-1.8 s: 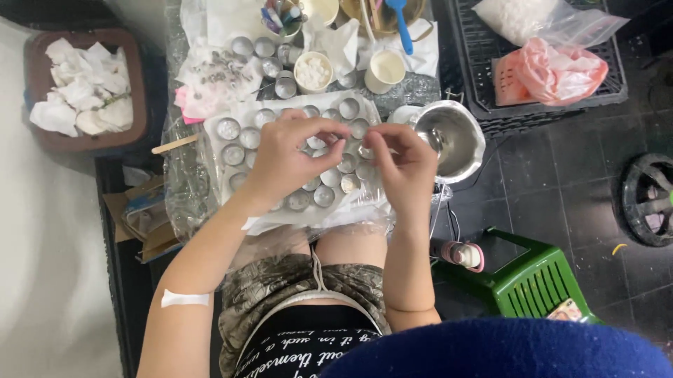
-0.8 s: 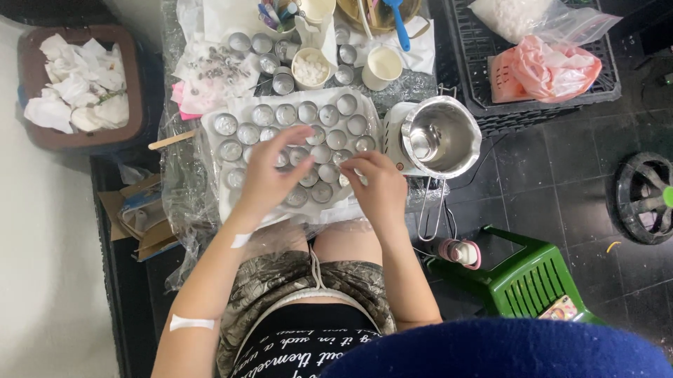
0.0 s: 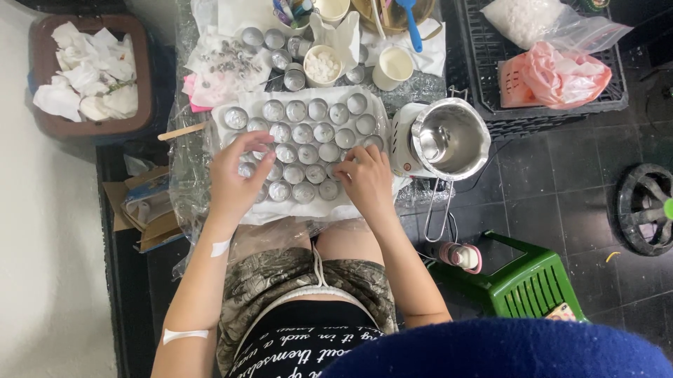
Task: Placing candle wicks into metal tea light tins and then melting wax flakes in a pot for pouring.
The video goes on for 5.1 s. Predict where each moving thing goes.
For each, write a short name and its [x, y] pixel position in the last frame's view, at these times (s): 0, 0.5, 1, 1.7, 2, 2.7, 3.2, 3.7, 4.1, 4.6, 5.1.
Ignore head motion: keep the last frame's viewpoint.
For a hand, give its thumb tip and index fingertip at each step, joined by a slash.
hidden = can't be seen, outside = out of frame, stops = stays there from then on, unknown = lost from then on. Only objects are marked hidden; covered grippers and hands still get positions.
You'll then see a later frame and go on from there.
small candle wick with metal tab: hidden hidden hidden hidden [226, 89] [277, 103] [318, 149] [324, 148] [324, 143] hidden hidden
left hand: [274, 155]/[268, 136] [254, 149]/[246, 128] [214, 86]/[210, 68] [210, 67]/[206, 66] [208, 68]/[204, 67] [271, 99]/[270, 96] [286, 143]/[277, 131] [274, 151]/[265, 143] [254, 144]/[246, 136] [215, 95]/[210, 85] [215, 92]/[209, 88]
right hand: [338, 174]/[338, 170] [338, 165]/[339, 157] [271, 97]/[271, 94] [268, 103]/[265, 94] [240, 101]/[227, 93] [285, 107]/[286, 104] [321, 151]/[320, 146] [325, 148]/[327, 144] [322, 147]/[326, 139] [261, 84]/[256, 78] [252, 90]/[244, 86]

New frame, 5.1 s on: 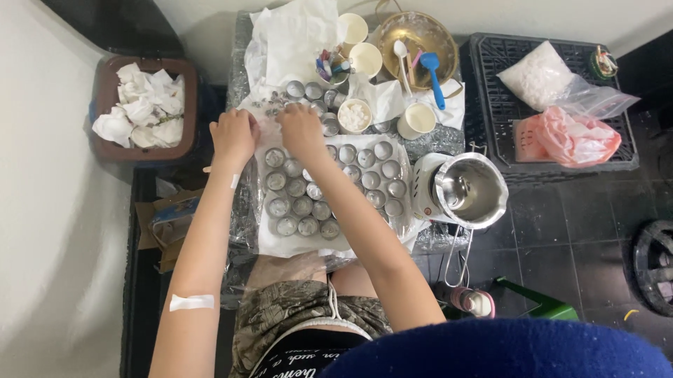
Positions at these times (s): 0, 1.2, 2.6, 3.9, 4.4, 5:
small candle wick with metal tab: hidden hidden [291, 115] [388, 144] [389, 143] [385, 152]
left hand: [256, 127]/[251, 124] [247, 121]/[252, 113] [284, 119]/[285, 117] [326, 198]/[323, 176] [325, 196]/[321, 174] [262, 126]/[262, 116]
right hand: [289, 128]/[283, 124] [272, 132]/[276, 129] [297, 112]/[292, 113] [386, 141]/[390, 139] [387, 142]/[391, 141] [311, 124]/[310, 120]

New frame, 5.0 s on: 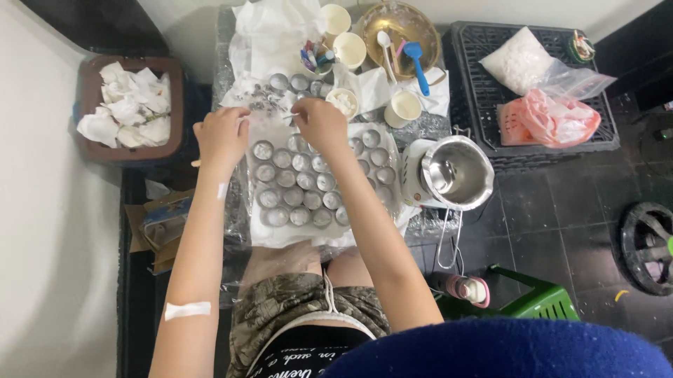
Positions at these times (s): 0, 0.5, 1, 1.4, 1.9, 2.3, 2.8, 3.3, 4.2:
left hand: [246, 121]/[246, 111] [253, 121]/[252, 107] [250, 118]/[252, 103] [266, 123]/[271, 112] [268, 124]/[262, 118] [265, 120]/[260, 111] [267, 121]/[263, 111] [258, 121]/[251, 106] [258, 108]/[254, 106]
right hand: [295, 117]/[294, 113] [274, 116]/[273, 115] [276, 109]/[276, 100] [405, 209]/[437, 193] [465, 228]/[477, 213] [464, 218]/[493, 202] [280, 116]/[273, 101] [267, 115]/[273, 112] [280, 106]/[284, 104]

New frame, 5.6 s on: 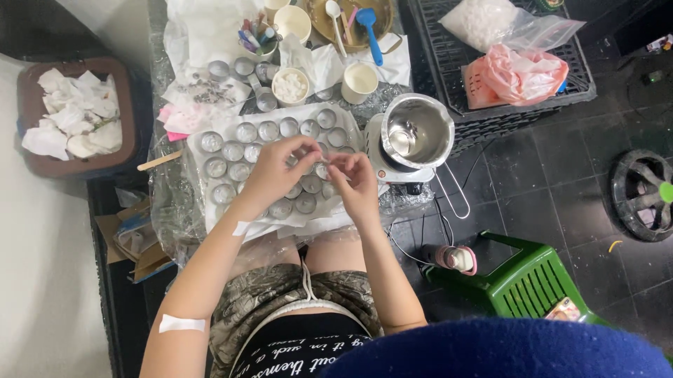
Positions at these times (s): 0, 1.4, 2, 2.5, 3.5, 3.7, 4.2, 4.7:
small candle wick with metal tab: [324, 159] [344, 131] [350, 150] [350, 152] hidden hidden hidden hidden
left hand: [319, 158]/[318, 152] [343, 130]/[340, 127] [349, 151]/[347, 148] [352, 154]/[350, 151] [203, 116]/[200, 108] [210, 121]/[208, 110] [209, 115]/[207, 117] [213, 125]/[216, 101]
right hand: [331, 169]/[347, 169] [360, 194]/[368, 192] [359, 194]/[365, 192] [357, 193]/[363, 191] [269, 141]/[265, 134] [240, 108]/[228, 100] [230, 102]/[228, 102] [232, 107]/[229, 99]

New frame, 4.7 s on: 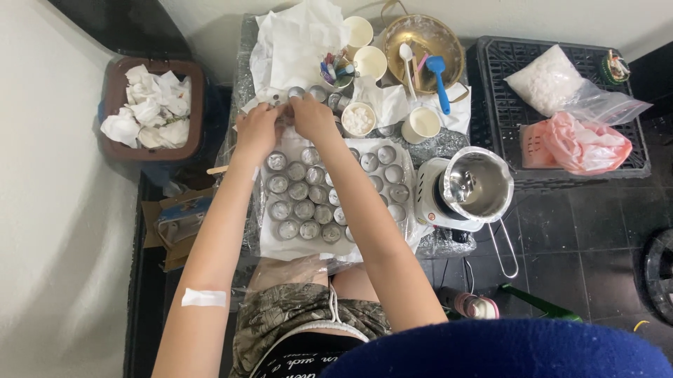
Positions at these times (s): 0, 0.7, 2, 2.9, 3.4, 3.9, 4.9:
small candle wick with metal tab: hidden [292, 107] [387, 217] [375, 173] [381, 174] [381, 174] hidden
small candle wick with metal tab: hidden hidden hidden [406, 221] [406, 220] [396, 220] [396, 197]
left hand: [279, 129]/[287, 107] [282, 130]/[280, 113] [383, 222]/[381, 215] [371, 175]/[373, 173] [376, 180]/[381, 162] [393, 225]/[395, 219] [383, 197]/[393, 196]
right hand: [296, 115]/[295, 107] [298, 111]/[293, 104] [387, 225]/[388, 213] [406, 225]/[412, 216] [408, 225]/[414, 216] [393, 230]/[401, 217] [412, 224]/[420, 212]

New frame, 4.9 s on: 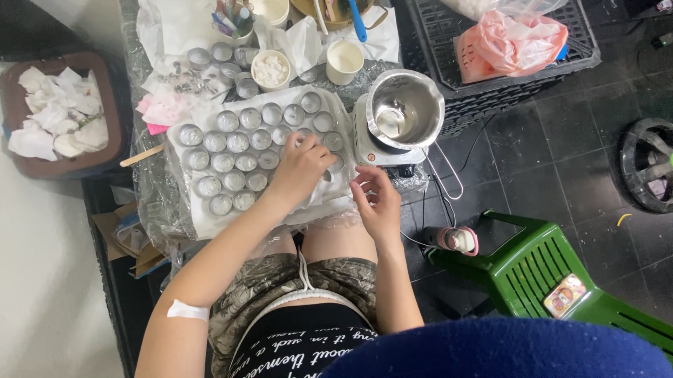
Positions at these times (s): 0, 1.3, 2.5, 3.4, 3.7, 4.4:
small candle wick with metal tab: hidden hidden hidden [208, 107] [209, 105] [206, 92]
left hand: [321, 164]/[331, 161] [182, 126]/[181, 112] [189, 112]/[188, 111] [179, 113]/[177, 111] [184, 117]/[177, 98] [183, 109]/[178, 101]
right hand: [352, 184]/[357, 170] [220, 115]/[203, 111] [208, 108]/[210, 103] [219, 111]/[212, 109] [216, 110]/[213, 109] [213, 93]/[209, 91]

